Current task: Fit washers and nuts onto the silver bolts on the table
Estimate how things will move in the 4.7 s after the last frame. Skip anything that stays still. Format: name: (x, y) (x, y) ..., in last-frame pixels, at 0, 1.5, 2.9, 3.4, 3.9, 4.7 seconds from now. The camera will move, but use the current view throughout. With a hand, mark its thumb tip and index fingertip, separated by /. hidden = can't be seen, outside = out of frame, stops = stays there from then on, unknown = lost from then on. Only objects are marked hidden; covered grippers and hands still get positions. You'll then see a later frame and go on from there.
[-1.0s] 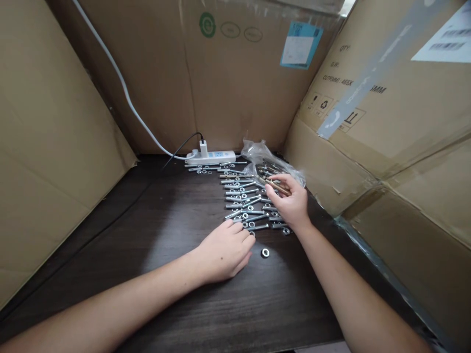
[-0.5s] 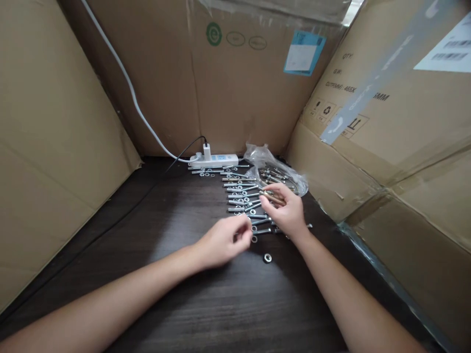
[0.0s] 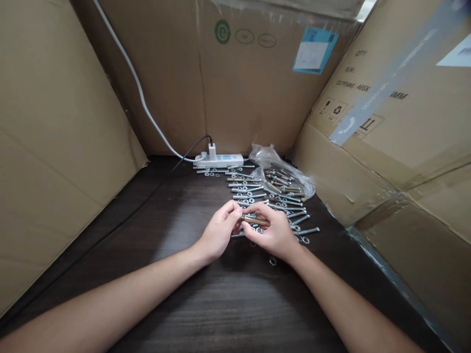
left hand: (244, 209)/(238, 219) (242, 216)/(241, 219) (239, 213)/(238, 223) (242, 214)/(238, 227) (246, 217)/(240, 228) (241, 220)/(244, 214)
right hand: (245, 227)/(245, 218) (246, 224)/(248, 217) (244, 225)/(245, 217) (245, 224)/(247, 217) (253, 210)/(252, 214) (256, 205)/(251, 211)

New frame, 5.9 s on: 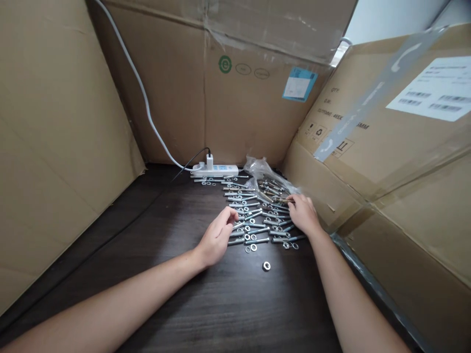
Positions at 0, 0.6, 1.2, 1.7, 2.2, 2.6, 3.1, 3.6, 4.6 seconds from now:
long silver bolt: (258, 240) (258, 240) (252, 242) (245, 234) (234, 229) (230, 227) (220, 225) (226, 229) (227, 227)
flat silver washer: (254, 247) (254, 247) (254, 247) (254, 247) (254, 248) (253, 248) (253, 248) (248, 226) (229, 224)
left hand: (231, 224)/(237, 224) (241, 244)/(249, 247) (225, 243)/(227, 245) (228, 235)/(228, 234) (228, 235)/(231, 232) (227, 231)/(229, 227) (226, 218)/(222, 219) (230, 232)/(229, 232) (229, 232)/(230, 229)
right hand: (291, 203)/(286, 201) (283, 204)/(277, 204) (264, 242)/(261, 242) (258, 236)/(255, 235) (245, 235)/(236, 228) (241, 235)/(233, 227) (260, 249)/(253, 248) (253, 230)/(251, 230) (243, 234)/(228, 224)

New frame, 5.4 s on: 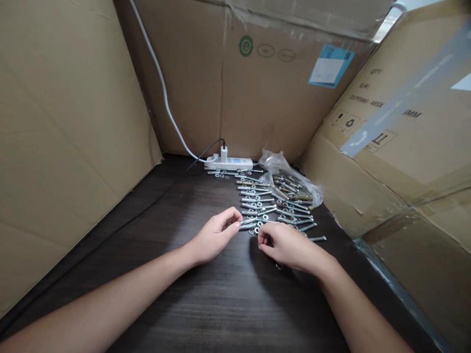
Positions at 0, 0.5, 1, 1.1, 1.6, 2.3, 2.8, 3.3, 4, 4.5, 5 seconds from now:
thin spring washer: (260, 246) (260, 245) (247, 226) (247, 226) (242, 224) hidden hidden hidden hidden hidden hidden
silver hex nut: (278, 265) (278, 265) (278, 265) (278, 265) (278, 265) (272, 262) (250, 232) (244, 226) (243, 225) (244, 226) (250, 227)
right hand: (265, 245)/(262, 247) (264, 244)/(262, 246) (254, 230)/(249, 230) (254, 230)/(248, 229) (260, 234)/(262, 237) (278, 264)/(273, 261) (257, 240)/(251, 237) (254, 231)/(247, 229) (253, 233)/(242, 225) (251, 233)/(248, 231) (255, 228)/(256, 242)

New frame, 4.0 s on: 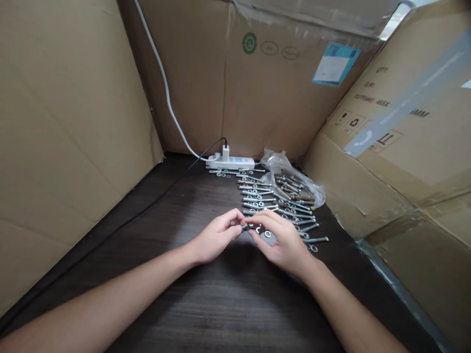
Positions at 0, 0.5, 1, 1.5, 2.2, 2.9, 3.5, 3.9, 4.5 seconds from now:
long silver bolt: (241, 224) (242, 226) (245, 226) (244, 226) (246, 224) (248, 218) (249, 218) (265, 211) (292, 185)
silver hex nut: (245, 225) (246, 226) (251, 227) (249, 227) (248, 225) (261, 219) (261, 219) (275, 212) (300, 188)
left hand: (245, 228)/(244, 230) (245, 230)/(241, 229) (245, 229)/(242, 230) (246, 229)/(242, 230) (245, 226)/(247, 229) (238, 209)/(231, 225) (238, 211)/(231, 229) (241, 218)/(241, 227) (233, 224)/(236, 227)
right hand: (254, 233)/(244, 224) (253, 233)/(249, 230) (257, 227)/(258, 241) (254, 230)/(257, 239) (251, 233)/(249, 231) (261, 221)/(263, 230) (262, 220)/(268, 236) (277, 213)/(279, 223) (295, 190)/(302, 195)

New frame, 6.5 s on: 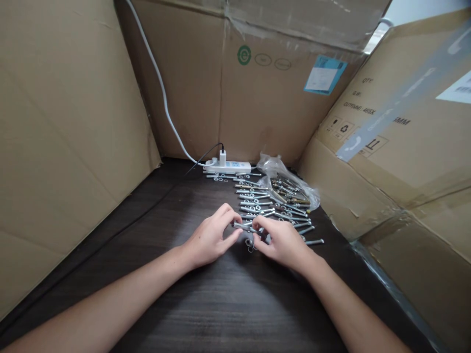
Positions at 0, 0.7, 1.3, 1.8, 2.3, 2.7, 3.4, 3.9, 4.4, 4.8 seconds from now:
long silver bolt: (246, 227) (239, 223) (230, 214) (236, 226) stops
flat silver washer: hidden hidden (255, 247) (258, 236) (248, 228) (242, 226) hidden hidden hidden hidden
thin spring washer: (250, 249) (250, 249) (250, 249) (250, 249) (250, 249) (250, 249) (250, 249) (247, 252) (247, 225) (244, 225)
left hand: (239, 231)/(241, 228) (239, 225)/(240, 224) (234, 218)/(232, 222) (240, 226)/(239, 230) (243, 234)/(243, 235) (240, 226)/(246, 224) (240, 225)/(240, 232) (241, 226)/(241, 233) (242, 230)/(243, 233) (244, 229)/(246, 232)
right hand: (257, 236)/(254, 233) (252, 234)/(247, 231) (261, 251)/(255, 248) (262, 244)/(259, 244) (255, 232)/(250, 231) (252, 238)/(248, 238) (254, 252)/(253, 254) (253, 253)/(254, 256) (253, 232)/(248, 231) (252, 235)/(245, 227)

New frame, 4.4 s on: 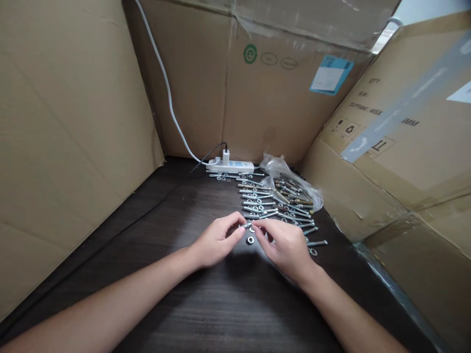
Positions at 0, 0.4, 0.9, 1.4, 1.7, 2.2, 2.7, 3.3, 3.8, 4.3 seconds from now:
silver hex nut: (250, 240) (250, 240) (251, 239) (251, 226) (248, 229) stops
left hand: (246, 229)/(247, 233) (247, 228)/(250, 231) (244, 221)/(244, 228) (246, 229)/(247, 238) (247, 232)/(250, 239) (247, 238)/(248, 240) (249, 239)/(248, 237) (247, 241)/(247, 237) stops
right hand: (257, 232)/(251, 230) (256, 234)/(248, 226) (255, 246)/(250, 240) (257, 233)/(252, 224) (254, 237)/(247, 227) (257, 233)/(257, 240) (259, 230)/(259, 239) (257, 242)/(249, 230) (256, 241)/(247, 229) (255, 238)/(248, 225)

